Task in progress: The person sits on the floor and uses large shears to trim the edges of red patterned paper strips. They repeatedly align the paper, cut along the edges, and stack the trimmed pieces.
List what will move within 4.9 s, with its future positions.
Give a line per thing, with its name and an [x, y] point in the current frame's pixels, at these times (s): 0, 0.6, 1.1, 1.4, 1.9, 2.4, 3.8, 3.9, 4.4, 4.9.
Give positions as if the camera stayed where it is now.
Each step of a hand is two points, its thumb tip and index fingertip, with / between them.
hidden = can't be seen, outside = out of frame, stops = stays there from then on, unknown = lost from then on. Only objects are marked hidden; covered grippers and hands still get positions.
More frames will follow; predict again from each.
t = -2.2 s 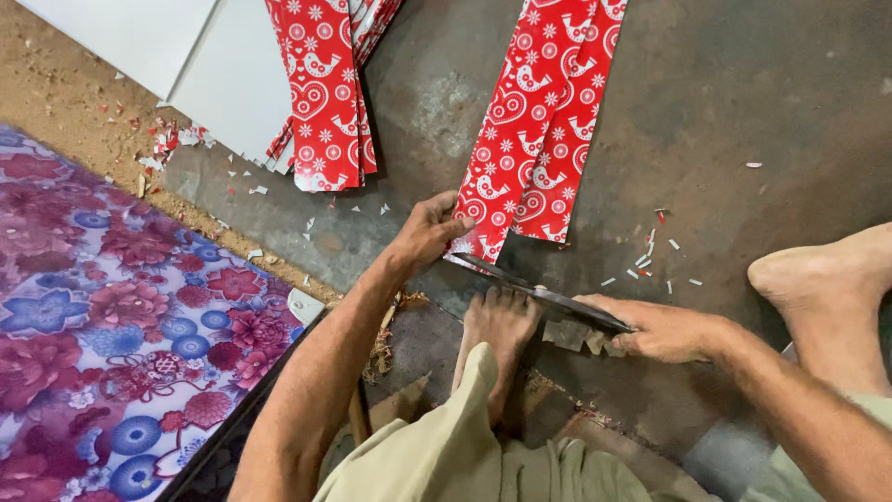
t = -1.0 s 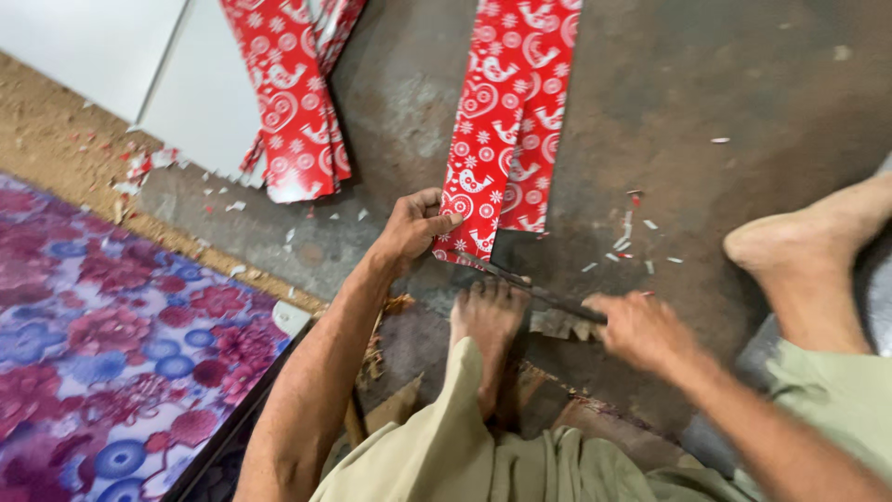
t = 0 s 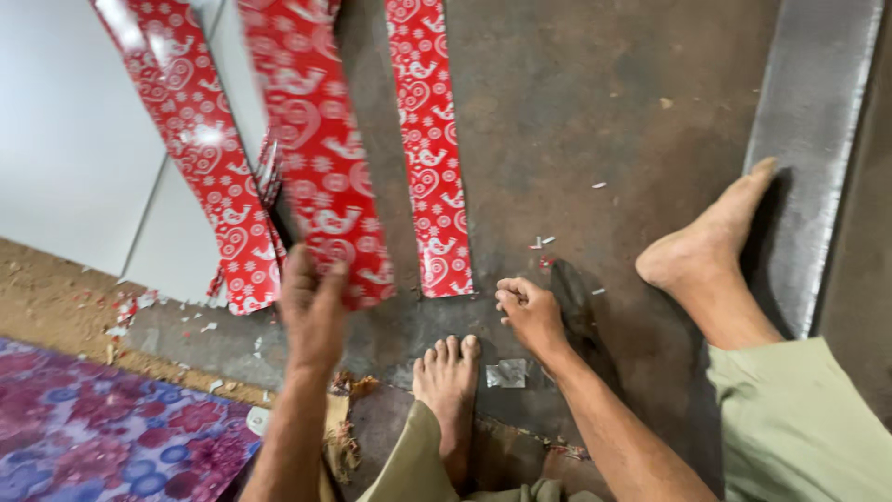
large metal shears: [578, 314] [578, 314] [578, 314] [578, 314] [578, 314] [578, 314] [578, 314] [578, 314] [593, 354] [569, 345]
red patterned strip: [314, 146] [218, 192] stops
red patterned strip: [431, 146] [425, 152] [438, 193] [440, 209] [444, 217] [444, 216] [438, 181] [439, 177] [452, 165] [455, 165]
small silver metal template: [507, 374] [507, 374] [507, 374] [507, 374] [507, 374] [528, 363] hidden hidden [515, 377] [515, 377]
left hand: [339, 261]/[331, 241] [254, 258]/[197, 243] [465, 264]/[446, 233] [471, 291]/[455, 263] [475, 322]/[477, 315] [475, 322]/[476, 313] [484, 290]/[484, 279] [485, 289]/[485, 281] [519, 276]/[517, 271] [532, 274]/[527, 268]
right hand: [501, 294]/[498, 286] [477, 289]/[473, 282] [504, 346]/[509, 306] [505, 347]/[504, 311] [522, 388]/[512, 356] [527, 374]/[529, 348] [550, 396]/[562, 368] [587, 394]/[616, 358] [591, 431]/[600, 420] [567, 438]/[564, 430]

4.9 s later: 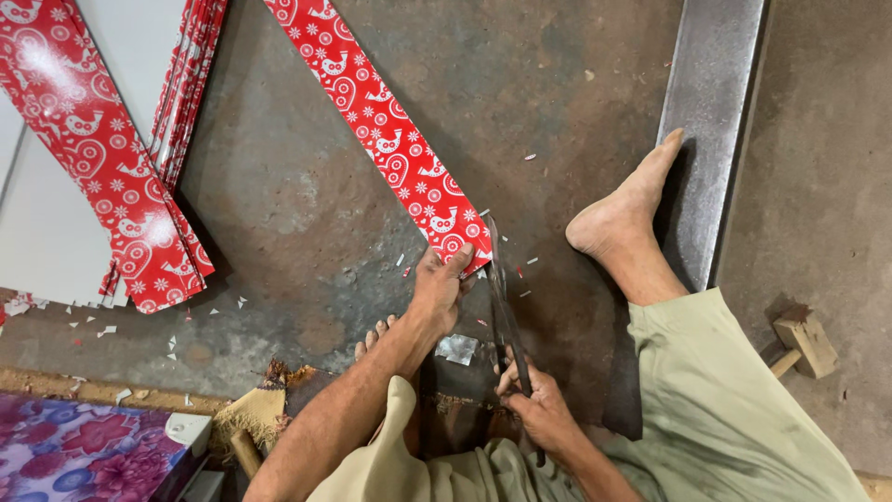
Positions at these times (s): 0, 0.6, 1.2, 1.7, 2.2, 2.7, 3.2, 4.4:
large metal shears: [505, 314] [504, 317] [500, 315] [476, 351] [425, 317] [423, 319] [419, 319] [551, 289]
red patterned strip: [382, 135] [384, 139] [382, 136] [340, 167] [344, 176] [345, 179] [348, 182] [223, 97]
left hand: [468, 247]/[463, 241] [469, 247]/[465, 238] [471, 246]/[467, 239] [339, 269]/[342, 259] [337, 271]/[341, 257] [340, 271]/[344, 257] [339, 273]/[341, 261] [229, 186]/[224, 161]
right hand: [506, 401]/[504, 394] [506, 390]/[501, 388] [507, 378]/[494, 371] [537, 396]/[531, 395] [490, 342]/[457, 327] [477, 338]/[477, 334] [483, 325]/[473, 317] [545, 336]/[542, 318]

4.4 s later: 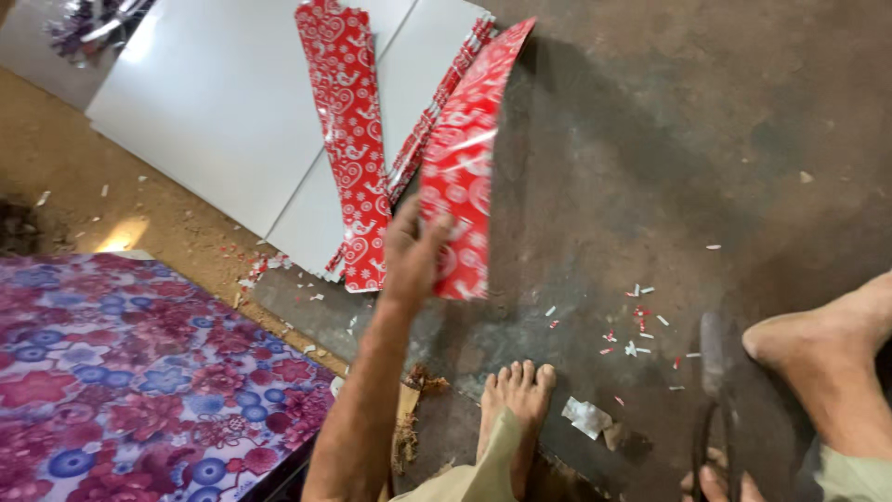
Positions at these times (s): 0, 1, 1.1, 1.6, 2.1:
red patterned strip: [463, 153] [361, 117] hidden hidden hidden
stack of red patterned strips: [348, 139] [340, 116] [337, 111] [329, 99] [352, 48]
left hand: [449, 218]/[448, 199] [394, 237]/[344, 209] [416, 247]/[365, 214] [363, 215]/[371, 210] [360, 71]/[364, 3]
right hand: [693, 451]/[691, 429] outside/[852, 240] outside/[857, 225] [881, 408]/[827, 363] outside/[764, 487]

